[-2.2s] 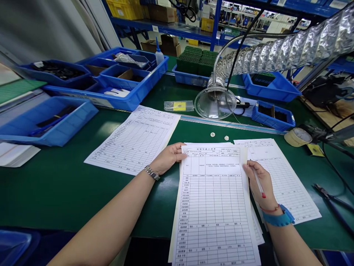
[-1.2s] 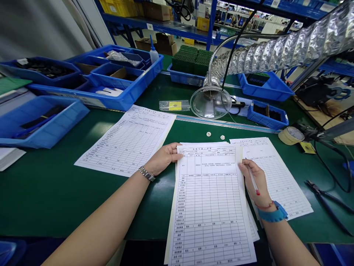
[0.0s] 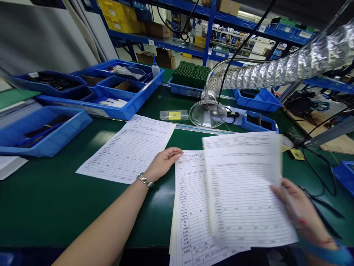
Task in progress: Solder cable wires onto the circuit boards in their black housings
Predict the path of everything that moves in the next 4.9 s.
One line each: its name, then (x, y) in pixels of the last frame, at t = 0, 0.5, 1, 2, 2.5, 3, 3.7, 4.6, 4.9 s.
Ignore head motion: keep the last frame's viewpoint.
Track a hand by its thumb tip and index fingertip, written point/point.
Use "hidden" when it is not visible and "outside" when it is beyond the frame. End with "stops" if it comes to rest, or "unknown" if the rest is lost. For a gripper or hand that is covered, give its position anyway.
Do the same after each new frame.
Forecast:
clear pen with red end: (293, 207) (283, 177) (256, 192) (249, 182) (247, 178) (244, 172) (239, 174) (230, 173) (226, 172)
printed paper form with yellow copy: (248, 189) (262, 181) (258, 181) (261, 179) stops
printed paper form with yellow copy: (195, 207) (195, 207) (195, 207) (212, 203) stops
left hand: (182, 155)/(183, 152) (182, 165)/(178, 153) (179, 158)/(177, 159) (182, 158)/(178, 156) (182, 158)/(179, 156) (182, 158)/(179, 157) (183, 158)/(179, 158) (183, 162)/(182, 156) (182, 161)/(182, 156)
right hand: (264, 190)/(261, 186) (275, 178)/(281, 175) (248, 189)/(249, 179) (236, 171)/(238, 168) (240, 169)/(242, 166) (231, 161)/(223, 161) (226, 164)/(224, 162) (215, 170)/(213, 170) (213, 170)/(211, 171)

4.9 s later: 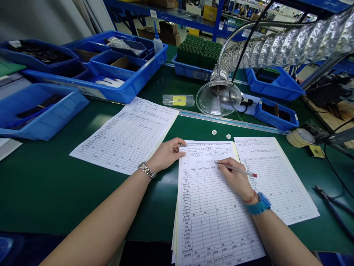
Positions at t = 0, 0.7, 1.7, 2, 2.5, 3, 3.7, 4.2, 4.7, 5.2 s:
clear pen with red end: (237, 168) (242, 168) (222, 156) (213, 151) (212, 151) (285, 176) (295, 200) (268, 195) (256, 192) (260, 200)
printed paper form with yellow copy: (217, 202) (218, 202) (216, 206) (210, 207) (210, 209) (210, 204) (101, 184) (86, 185) stops
left hand: (188, 153)/(187, 147) (187, 153)/(186, 147) (186, 155)/(188, 149) (186, 155)/(188, 149) (186, 155)/(188, 149) (176, 144)/(181, 140) (103, 130)/(97, 122) (170, 143)/(172, 138) (187, 148)/(186, 144) (188, 144)/(187, 145)
right hand: (221, 165)/(219, 165) (225, 164)/(223, 165) (204, 156)/(203, 156) (199, 153)/(197, 155) (201, 153)/(200, 154) (252, 163)/(251, 162) (261, 184)/(259, 180) (242, 184)/(239, 180) (234, 184)/(232, 182) (240, 182)/(234, 176)

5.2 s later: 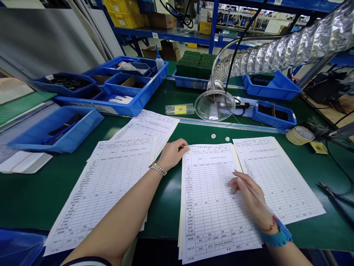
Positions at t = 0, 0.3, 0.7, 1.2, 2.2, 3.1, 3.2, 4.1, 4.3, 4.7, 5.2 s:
clear pen with red end: (257, 197) (262, 176) (263, 183) (265, 184) (265, 185) (274, 192) (274, 194) (269, 188) (267, 187) (272, 179) (271, 178)
printed paper form with yellow copy: (218, 199) (219, 201) (218, 205) (219, 205) (217, 205) (229, 197) (227, 197) (223, 205) (221, 211) (182, 142) (158, 125)
left hand: (189, 149)/(188, 150) (188, 148)/(187, 147) (187, 148)/(188, 146) (186, 145)/(188, 146) (187, 157)/(186, 147) (186, 147)/(184, 148) (187, 147)/(184, 148) (178, 137)/(192, 144) (193, 154)/(194, 151) (133, 127)/(132, 126) (123, 131)/(126, 133)
right hand: (238, 180)/(232, 175) (248, 168)/(252, 156) (243, 169)/(241, 170) (243, 169)/(242, 171) (243, 168)/(243, 170) (266, 198)/(251, 183) (260, 190)/(250, 182) (248, 171)/(244, 162) (248, 172)/(245, 164) (256, 168)/(253, 159) (256, 168)/(251, 160)

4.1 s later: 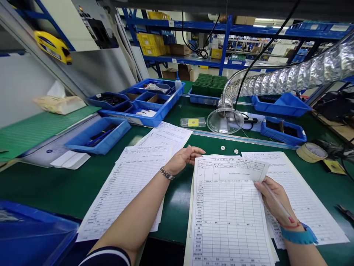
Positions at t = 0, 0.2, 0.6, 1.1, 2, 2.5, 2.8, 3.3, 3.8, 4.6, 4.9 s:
clear pen with red end: (278, 202) (276, 201) (280, 192) (280, 192) (251, 206) (257, 190) (260, 189) (260, 189) (284, 190) (255, 181) (255, 181)
printed paper form with yellow copy: (231, 214) (230, 214) (197, 150) (175, 135) (182, 133) stops
left hand: (193, 147)/(204, 153) (206, 162)/(207, 160) (157, 136)/(156, 135) (146, 139)/(147, 141) (197, 159)/(193, 156) (199, 158)/(197, 156) (199, 159)/(198, 157) (199, 161)/(198, 157) (200, 166)/(201, 160) stops
right hand: (256, 183)/(252, 174) (256, 184)/(254, 176) (264, 180)/(261, 172) (264, 180)/(259, 173) (241, 198)/(237, 188) (249, 184)/(249, 174) (251, 180)/(254, 178) (251, 181)/(254, 178) (267, 174)/(259, 170) (239, 175)/(237, 175) (239, 174)/(237, 175)

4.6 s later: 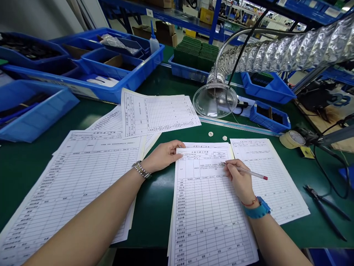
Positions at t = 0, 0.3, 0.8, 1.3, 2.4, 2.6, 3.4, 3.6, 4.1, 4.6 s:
clear pen with red end: (245, 171) (245, 171) (238, 170) (237, 168) (247, 166) (248, 166) (248, 172) (250, 172) (251, 171) (226, 172)
left hand: (184, 155)/(187, 149) (184, 155)/(186, 150) (185, 158)/(187, 157) stops
right hand: (228, 165)/(226, 165) (228, 164)/(226, 165) (221, 166)/(219, 166) (221, 167)/(218, 169) (230, 165)/(228, 168) (231, 165)/(229, 167) (231, 167)/(229, 169) (232, 167)/(230, 169) (235, 167)/(234, 167) (208, 169)/(206, 170)

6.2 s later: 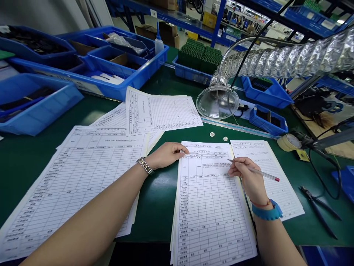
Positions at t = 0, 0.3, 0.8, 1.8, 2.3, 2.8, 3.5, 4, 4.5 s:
clear pen with red end: (254, 170) (234, 172) (234, 171) (268, 213) (299, 175) (269, 182) (251, 177) (252, 182) (251, 177)
printed paper form with yellow copy: (212, 203) (211, 203) (211, 203) (211, 216) (269, 180) (266, 179) (278, 181) stops
printed paper form with yellow copy: hidden hidden hidden hidden (212, 197) (212, 197) (212, 201) (207, 204) (214, 203)
left hand: (187, 154)/(189, 155) (187, 154)/(189, 155) (187, 154)/(189, 155) (186, 148)/(190, 142) (187, 151)/(184, 138) (187, 149)/(185, 148) (188, 151)/(185, 144) stops
right hand: (236, 161)/(233, 161) (219, 168)/(216, 169) (218, 168)/(215, 169) (247, 194)/(240, 186) (287, 169)/(287, 165) (259, 178)/(261, 169) (242, 170)/(243, 160) (241, 170)/(242, 166) (239, 166)/(242, 162)

